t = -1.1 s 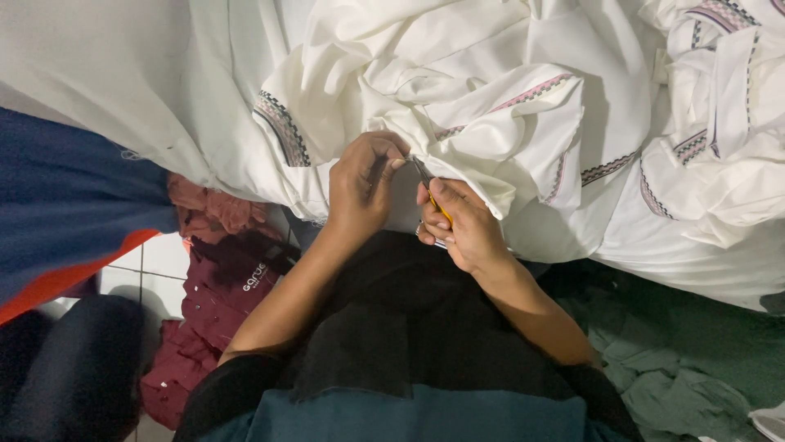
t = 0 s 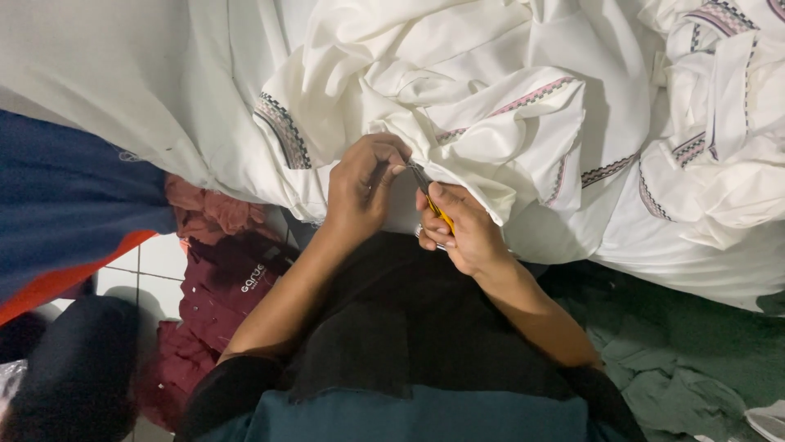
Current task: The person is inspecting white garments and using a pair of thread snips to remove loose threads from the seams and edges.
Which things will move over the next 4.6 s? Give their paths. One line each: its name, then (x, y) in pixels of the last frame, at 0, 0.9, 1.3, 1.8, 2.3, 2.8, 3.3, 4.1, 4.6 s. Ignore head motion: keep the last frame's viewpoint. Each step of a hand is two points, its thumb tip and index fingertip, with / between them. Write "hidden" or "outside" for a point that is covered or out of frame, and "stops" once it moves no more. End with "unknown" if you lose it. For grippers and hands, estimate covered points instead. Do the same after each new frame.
yellow thread snips: (432, 198) (431, 201) (428, 198) (428, 197) (429, 196) (431, 200) (440, 202) (472, 193) (474, 192)
left hand: (402, 161)/(401, 169) (404, 161)/(401, 171) (403, 161)/(401, 170) (403, 162)/(400, 171) (406, 163)/(403, 172) (399, 160)/(398, 170) (388, 162)/(393, 171) (372, 213)/(365, 201) (404, 164)/(406, 167)
right hand: (435, 185)/(415, 204) (436, 188)/(413, 207) (433, 185)/(408, 201) (432, 183)/(407, 201) (434, 183)/(410, 200) (436, 185)/(411, 204) (447, 186)/(422, 203) (484, 175)/(452, 185) (487, 178)/(453, 184)

